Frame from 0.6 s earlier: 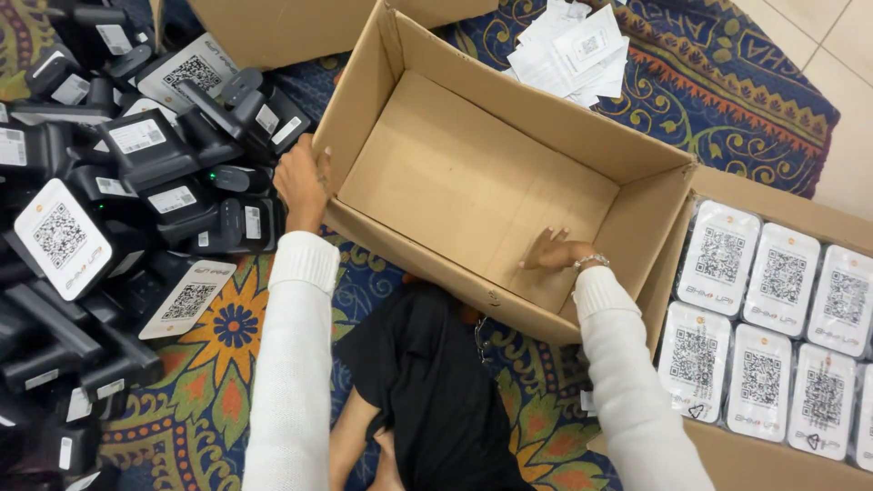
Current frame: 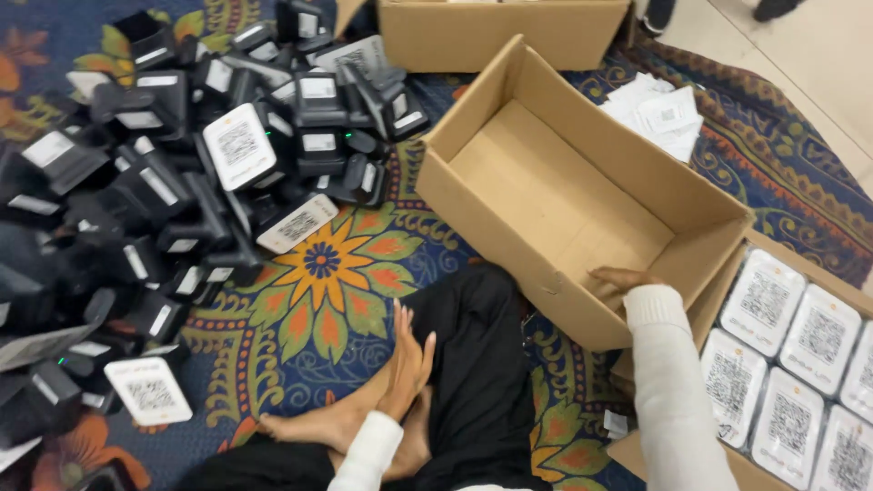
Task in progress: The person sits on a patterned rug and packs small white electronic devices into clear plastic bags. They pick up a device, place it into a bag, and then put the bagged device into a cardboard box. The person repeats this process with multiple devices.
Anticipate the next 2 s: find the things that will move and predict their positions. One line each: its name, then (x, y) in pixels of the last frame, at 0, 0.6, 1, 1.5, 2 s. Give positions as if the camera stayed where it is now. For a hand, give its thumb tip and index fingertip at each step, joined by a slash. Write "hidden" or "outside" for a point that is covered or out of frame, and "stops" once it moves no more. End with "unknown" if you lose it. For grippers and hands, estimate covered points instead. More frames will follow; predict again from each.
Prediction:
empty brown cardboard box: (580, 198) (590, 241) (518, 278) (474, 269) (474, 269)
white-faced QR code device: (147, 390) (147, 390) (147, 390) (148, 395) (198, 387)
left hand: (430, 334)/(400, 306) outside/(262, 488) (267, 442)/(219, 443) (213, 396)/(116, 401) (251, 377)/(176, 384)
right hand: (589, 274)/(603, 274) (596, 302)/(625, 287) (500, 303)/(515, 281) (325, 403)/(338, 397) (315, 407)/(331, 400)

